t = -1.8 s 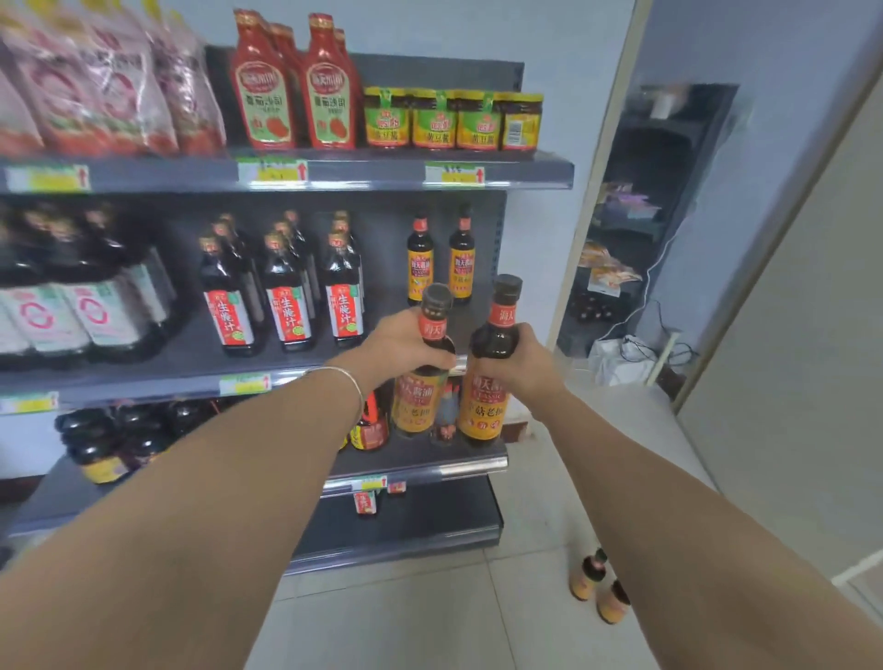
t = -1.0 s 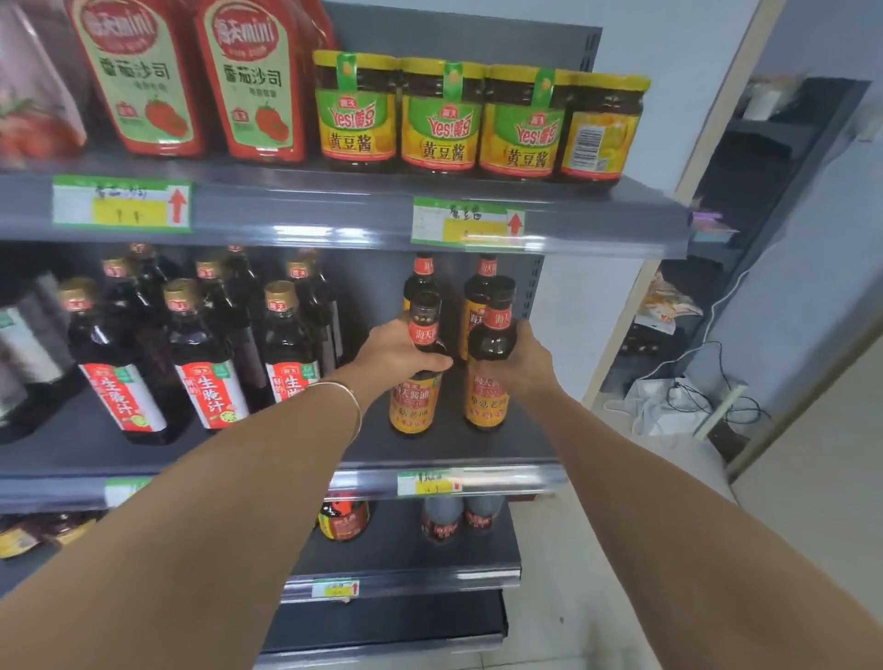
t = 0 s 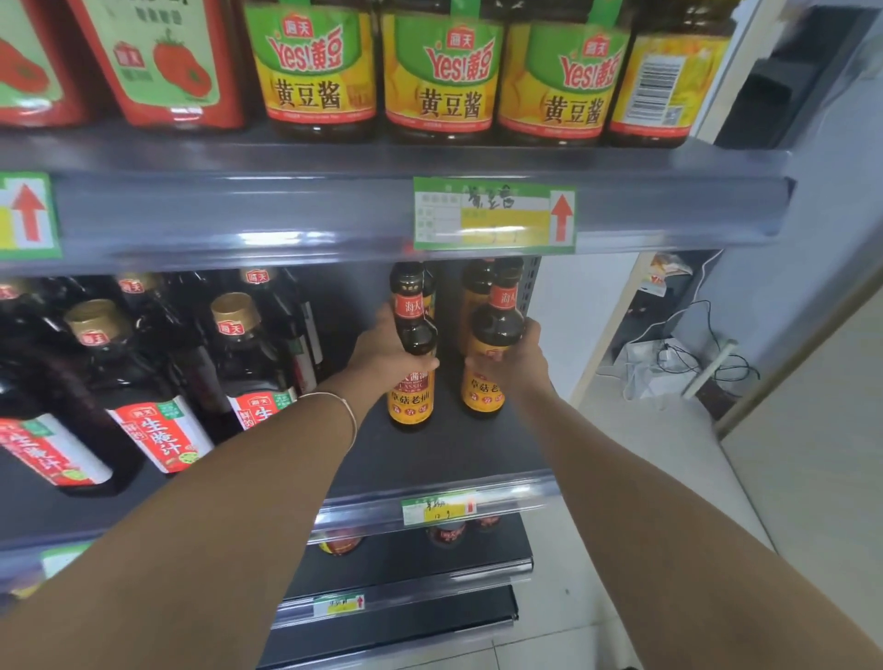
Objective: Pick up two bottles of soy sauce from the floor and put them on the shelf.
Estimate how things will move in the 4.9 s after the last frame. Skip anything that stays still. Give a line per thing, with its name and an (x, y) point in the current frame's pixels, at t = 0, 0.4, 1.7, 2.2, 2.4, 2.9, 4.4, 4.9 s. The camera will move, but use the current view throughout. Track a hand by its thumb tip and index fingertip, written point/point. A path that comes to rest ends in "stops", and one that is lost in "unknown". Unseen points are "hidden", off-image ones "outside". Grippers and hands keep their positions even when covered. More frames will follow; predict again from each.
soy sauce bottle with yellow label: (411, 359) (420, 352) (430, 326) stops
soy sauce bottle with yellow label: (490, 348) (489, 344) (476, 332) stops
soy sauce bottle with yellow label: outside outside outside outside outside outside outside (538, 631)
soy sauce bottle with yellow label: outside outside outside outside outside outside outside (679, 584)
left hand: (441, 364)/(407, 313) (447, 349)/(417, 310) outside outside/(653, 661) outside/(616, 657) outside/(622, 667) outside outside/(534, 568)
right hand: (465, 361)/(508, 324) (468, 355)/(502, 330) outside/(807, 667) outside outside outside outside (675, 652)/(697, 538)

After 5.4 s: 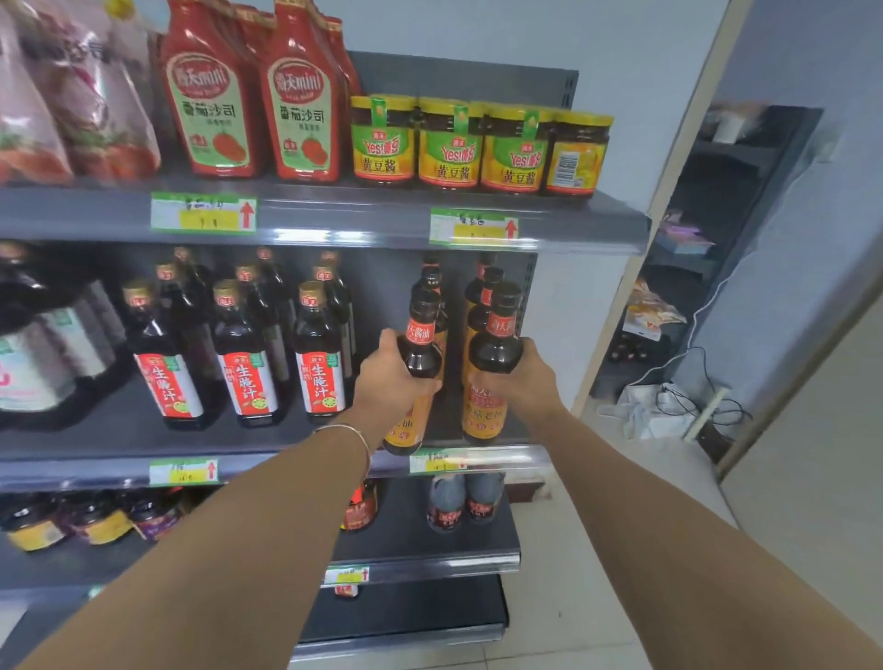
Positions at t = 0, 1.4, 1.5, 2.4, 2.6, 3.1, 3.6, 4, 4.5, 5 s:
soy sauce bottle with yellow label: (414, 376) (427, 368) stops
left hand: (441, 383)/(406, 343) (457, 361)/(416, 341) (458, 367)/(416, 335) (453, 371)/(422, 333) (432, 373)/(415, 323) (406, 326)/(407, 329) (409, 318)/(417, 331) (433, 283)/(435, 273) (434, 283)/(439, 269) (426, 267)/(426, 266)
right hand: (469, 377)/(499, 349) (472, 371)/(501, 344) (466, 376)/(500, 345) (469, 389)/(498, 363) (487, 379)/(499, 356) (501, 333)/(499, 344) (506, 333)/(502, 353) (497, 280)/(491, 278) (492, 287)/(481, 279) (491, 289)/(488, 266)

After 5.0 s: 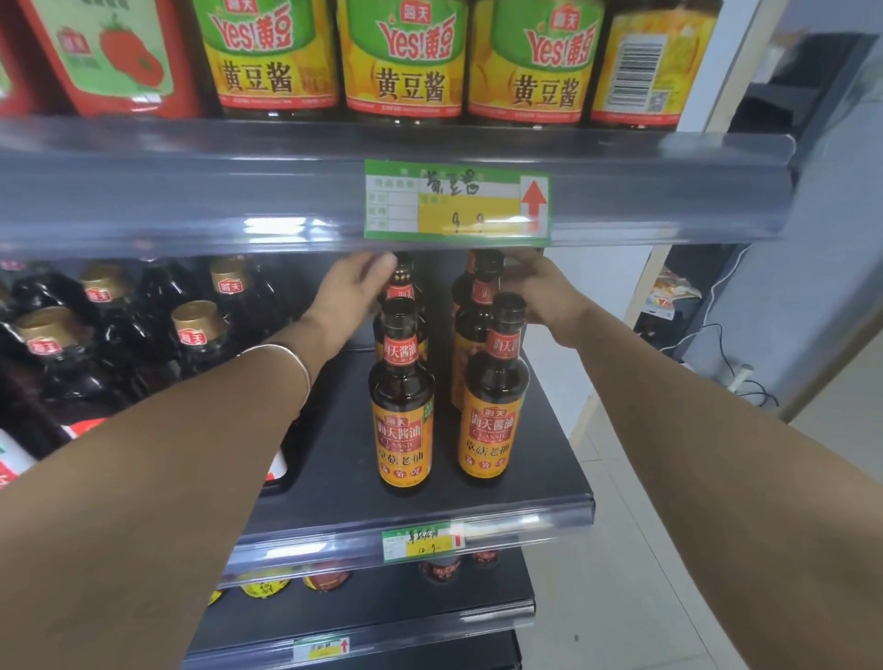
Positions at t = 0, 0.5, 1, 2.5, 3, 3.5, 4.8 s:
soy sauce bottle with yellow label: (412, 296) (412, 296) (416, 295) (411, 291) (409, 287) (408, 284) (393, 301)
left hand: (391, 263)/(393, 260) (387, 246)/(373, 230) (406, 252)/(406, 220) (402, 240)/(402, 216) unknown
right hand: (490, 291)/(483, 256) (484, 270)/(490, 233) (473, 265)/(469, 242) (468, 238)/(465, 248) unknown

